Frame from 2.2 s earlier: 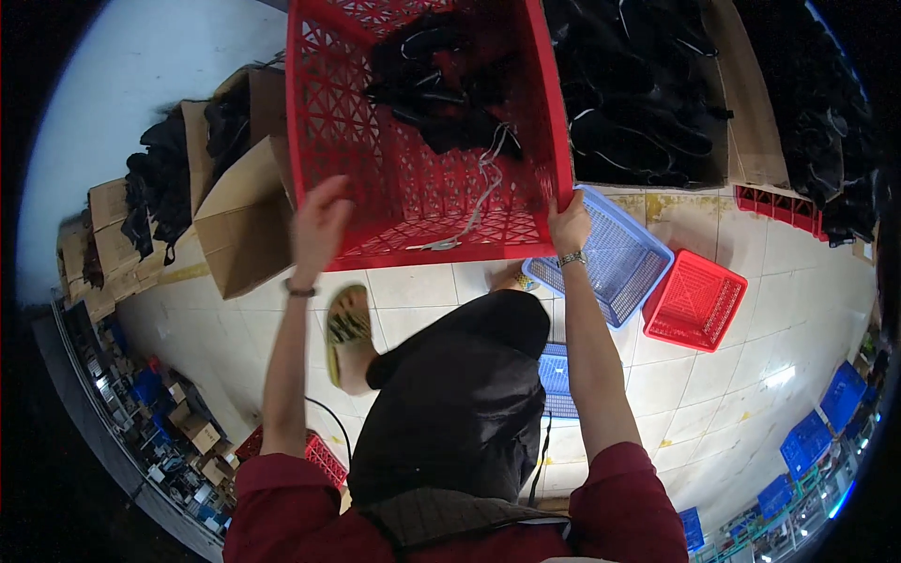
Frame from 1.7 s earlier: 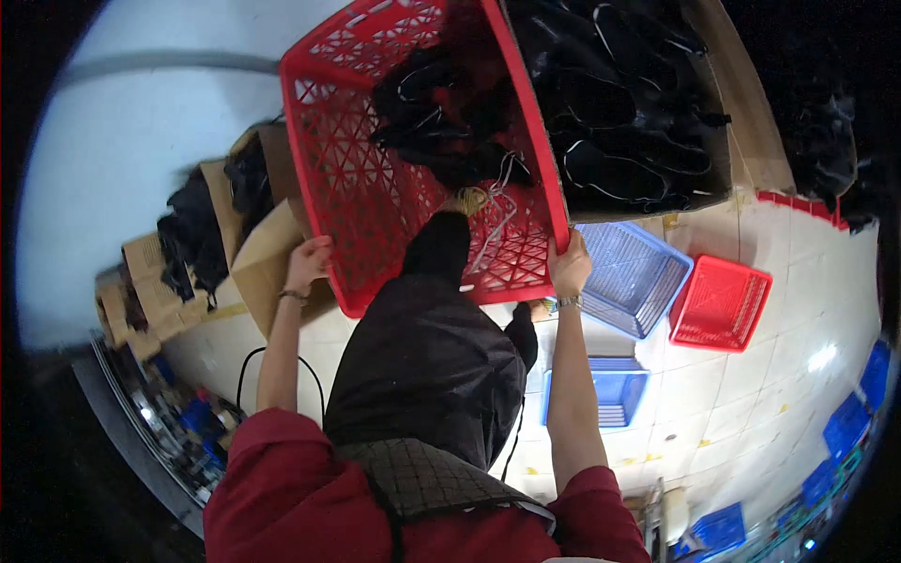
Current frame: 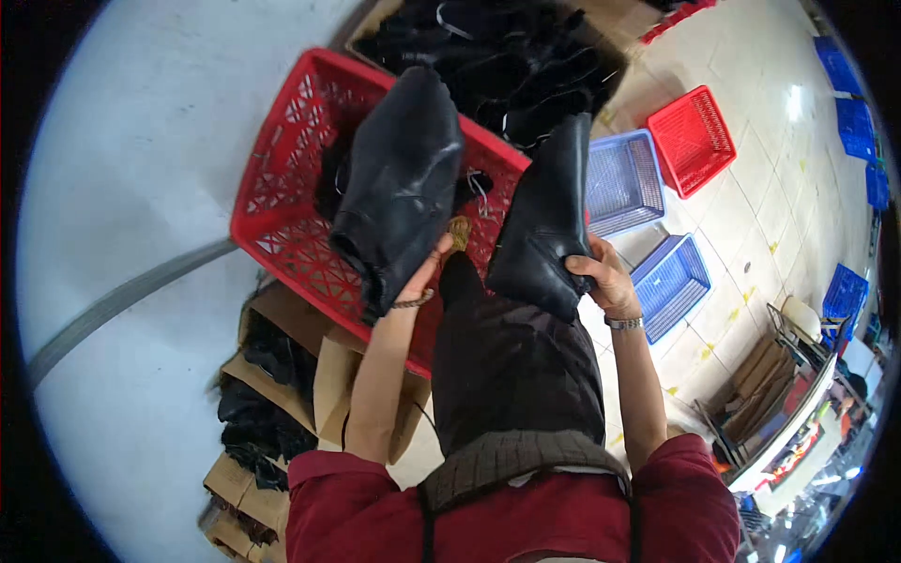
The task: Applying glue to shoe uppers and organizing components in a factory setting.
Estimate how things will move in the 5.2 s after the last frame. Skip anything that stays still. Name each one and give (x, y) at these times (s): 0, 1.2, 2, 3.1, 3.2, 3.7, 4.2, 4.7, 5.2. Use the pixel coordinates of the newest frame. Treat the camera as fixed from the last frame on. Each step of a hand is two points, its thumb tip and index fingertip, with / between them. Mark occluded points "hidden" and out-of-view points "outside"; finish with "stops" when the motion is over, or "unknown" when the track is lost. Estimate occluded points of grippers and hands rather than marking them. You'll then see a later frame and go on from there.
black leather boot upper: (398, 183) (790, 309) (772, 306) hidden hidden hidden hidden hidden hidden
black leather boot upper: (545, 225) (768, 377) (751, 373) (625, 228) (605, 200) hidden hidden hidden hidden
black leather boot upper: hidden hidden hidden (445, 171) (445, 171) (445, 171) (451, 193) (467, 228) (433, 227)
black leather boot upper: hidden hidden hidden (393, 203) (393, 203) (393, 203) (388, 210) (398, 230) (390, 198)
left hand: (406, 239)/(428, 234) (750, 326)/(753, 362) (741, 321)/(743, 354) (562, 277)/(569, 255) (506, 264)/(509, 248) (389, 229)/(382, 218) (406, 231)/(395, 225) (393, 247)/(376, 246) (401, 221)/(403, 224)
right hand: (569, 263)/(555, 238) (733, 419)/(754, 373) (722, 411)/(740, 363) (628, 250)/(630, 253) (621, 242)/(623, 245) (444, 200)/(449, 208) (459, 206)/(466, 196) (484, 238)/(489, 227) (454, 242)/(457, 234)

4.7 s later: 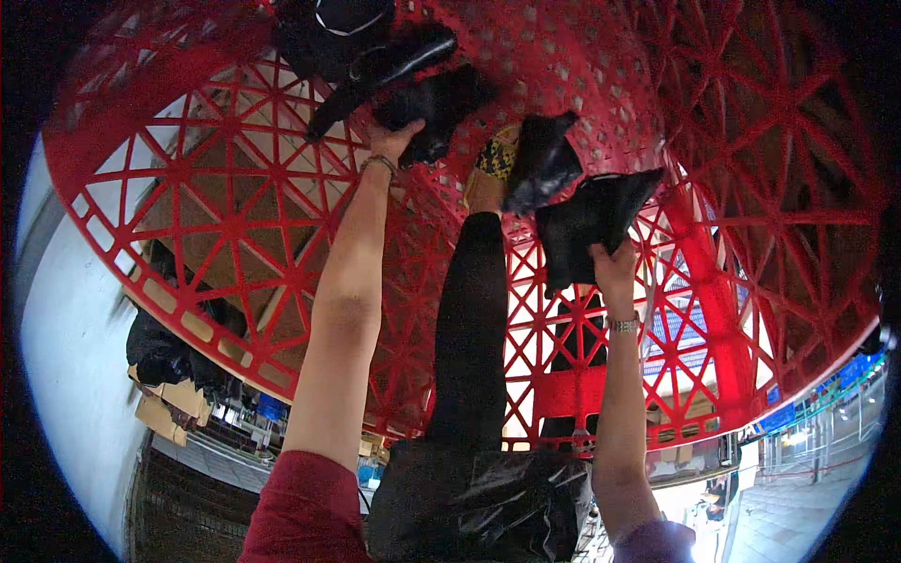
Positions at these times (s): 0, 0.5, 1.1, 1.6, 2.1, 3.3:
black leather boot upper: (588, 222) (564, 253) (658, 482) (681, 526) (678, 472) hidden
black leather boot upper: (434, 107) (478, 90) hidden hidden hidden hidden
black leather boot upper: (380, 73) (380, 73) (393, 52) (552, 177) (526, 222) (621, 225)
black leather boot upper: (345, 21) (345, 21) (345, 21) (345, 21) (345, 21) outside
left hand: (409, 122)/(379, 106) (466, 133)/(463, 131) (358, 118)/(335, 77) (465, 171)/(467, 144) (453, 231)/(438, 208) outside
right hand: (597, 245)/(610, 225) (573, 283)/(581, 255) (613, 466)/(632, 411) (636, 544)/(654, 518) (653, 483)/(663, 469) (570, 247)/(581, 221)

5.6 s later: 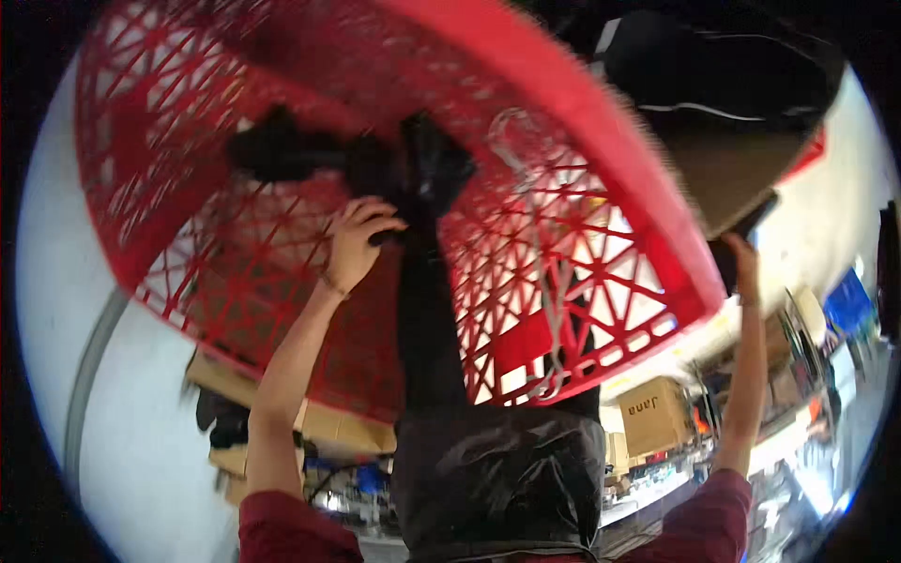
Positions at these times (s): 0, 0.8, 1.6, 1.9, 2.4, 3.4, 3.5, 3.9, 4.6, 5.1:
black leather boot upper: (377, 180) (440, 281) (448, 325) (461, 330) (523, 318) (441, 183) (406, 187) (424, 184) (604, 391) (686, 321)
black leather boot upper: hidden (250, 179) (325, 176) (338, 185) (339, 215) hidden hidden hidden hidden hidden
black leather boot upper: (275, 148) (275, 148) (275, 148) (275, 148) (275, 148) (280, 155) (260, 169) (278, 147) (264, 231) (734, 199)
black leather boot upper: (436, 162) (436, 162) (436, 162) (436, 162) (438, 152) (441, 132) (409, 135) (418, 129) (617, 261) (674, 244)
left hand: (361, 244)/(381, 231) (354, 303)/(362, 290) (308, 190)/(288, 163) (313, 196)/(314, 189) (317, 239)/(315, 216) (249, 163)/(248, 148) (239, 168)/(239, 153) (260, 170)/(251, 151) (286, 360)/(252, 308) (730, 282)/(736, 224)
right hand: (716, 242)/(712, 239) (435, 311)/(430, 297) (451, 351)/(451, 334) (462, 361)/(463, 345) (479, 396)/(482, 367) (452, 207)/(462, 157) (419, 214)/(432, 163) (427, 192)/(448, 179) (635, 425)/(641, 384) (682, 331)/(682, 312)

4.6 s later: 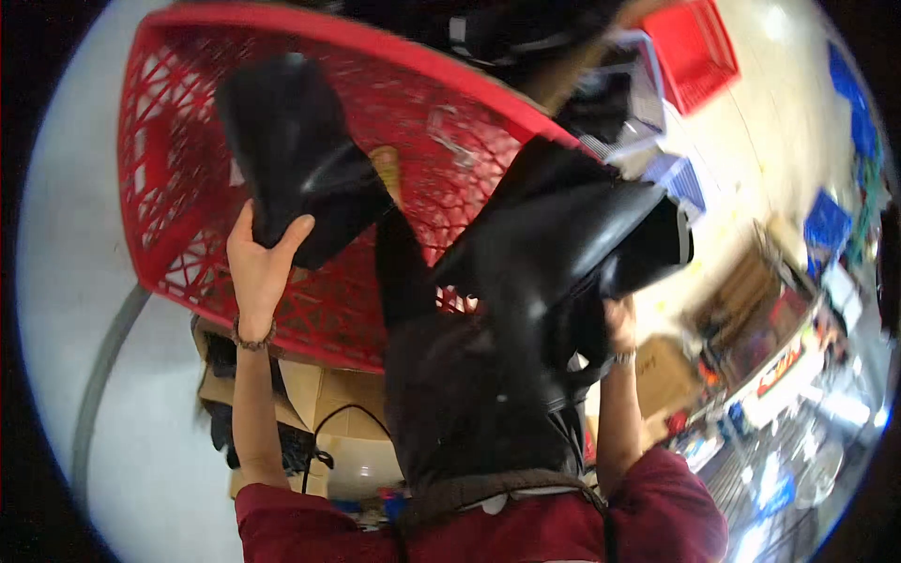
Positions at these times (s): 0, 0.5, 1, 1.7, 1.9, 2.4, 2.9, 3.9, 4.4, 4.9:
black leather boot upper: (556, 274) (643, 244) (612, 104) (711, 221) (722, 235) (769, 246) (744, 190) (708, 199) (697, 179) (681, 160)
black leather boot upper: (303, 155) (711, 141) (707, 172) (700, 203) (723, 208) (761, 198) (773, 144) (686, 104) (672, 99) (700, 109)
black leather boot upper: (542, 176) (643, 186) hidden hidden hidden hidden hidden hidden hidden hidden
left hand: (312, 215)/(293, 194) (628, 161)/(616, 119) (565, 156)/(566, 156) (570, 151)/(566, 151) (568, 148)/(562, 146) (564, 153)/(560, 149) (730, 177)/(704, 146) (639, 135)/(615, 127) (619, 121)/(596, 111) (638, 153)/(626, 142)
right hand: (592, 299)/(589, 266) (641, 252)/(638, 238) (612, 110)/(612, 112) (722, 225)/(711, 207) (746, 246)/(731, 217) (747, 222)/(737, 200) (754, 214)/(727, 190) (713, 209)/(706, 205) (700, 196)/(696, 192) (693, 179)/(686, 175)

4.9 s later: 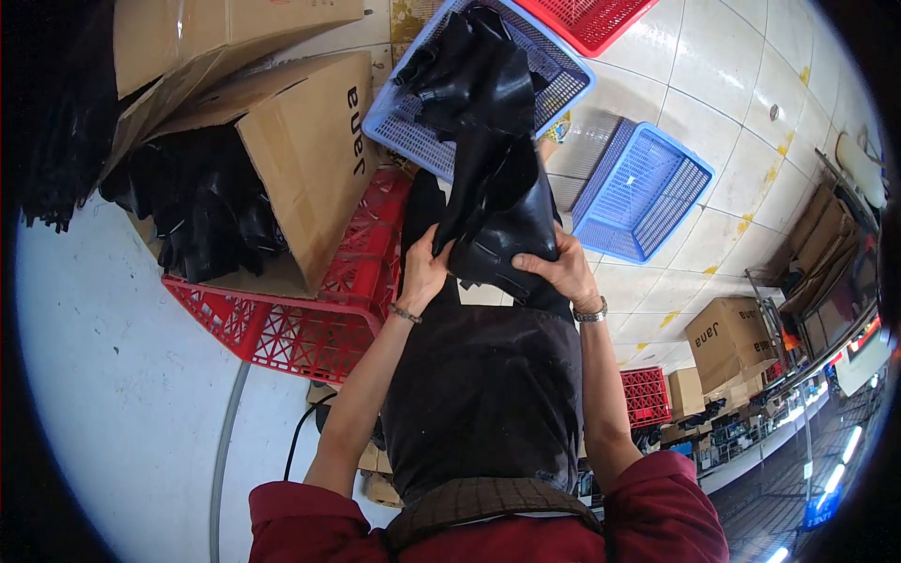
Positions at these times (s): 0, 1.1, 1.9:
black leather boot upper: (510, 232) (489, 226) (348, 235)
black leather boot upper: (472, 183) (435, 190) (314, 217)
left hand: (461, 237)/(453, 223) (431, 259)/(430, 237) (332, 281)/(318, 254)
right hand: (526, 258)/(532, 242) (495, 266)/(501, 231) (362, 288)/(357, 231)

